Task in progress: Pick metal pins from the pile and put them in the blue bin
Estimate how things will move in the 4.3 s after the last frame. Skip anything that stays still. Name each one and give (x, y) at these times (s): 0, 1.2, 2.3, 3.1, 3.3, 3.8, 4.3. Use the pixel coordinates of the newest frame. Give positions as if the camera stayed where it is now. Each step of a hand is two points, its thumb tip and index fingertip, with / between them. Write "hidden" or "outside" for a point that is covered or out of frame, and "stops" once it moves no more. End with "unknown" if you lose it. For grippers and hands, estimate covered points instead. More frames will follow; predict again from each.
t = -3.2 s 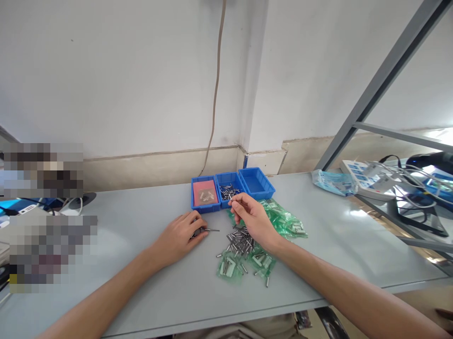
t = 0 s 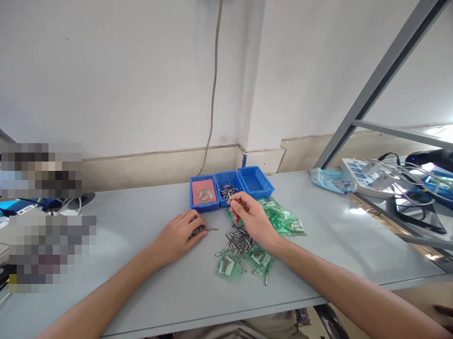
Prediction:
metal pin: (229, 201) (229, 202) (223, 206) (220, 215) (210, 231) stops
right hand: (232, 201)/(230, 204) (230, 201)/(229, 205) (225, 210)/(229, 209) (222, 218)/(220, 216) (219, 230)/(218, 232) stops

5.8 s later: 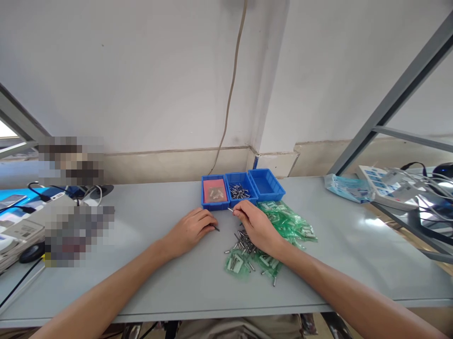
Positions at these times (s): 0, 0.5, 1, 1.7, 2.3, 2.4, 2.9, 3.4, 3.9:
metal pin: (231, 210) (233, 206) (233, 205) (237, 203) (239, 202) (241, 201) (239, 203) (241, 201) (241, 200)
left hand: (215, 227)/(218, 228) (213, 225)/(218, 228) (212, 225)/(218, 225) (212, 224)/(216, 223) (211, 225)/(211, 223) (212, 225)/(210, 223) (213, 226)/(213, 224) (212, 226)/(216, 226) (211, 225)/(213, 223)
right hand: (238, 210)/(235, 216) (240, 210)/(236, 211) (240, 209)/(236, 211) (240, 206)/(240, 208) (242, 199)/(240, 207) (244, 198)/(240, 205) (237, 205)/(244, 206) (239, 202)/(242, 206) (241, 202)/(242, 202)

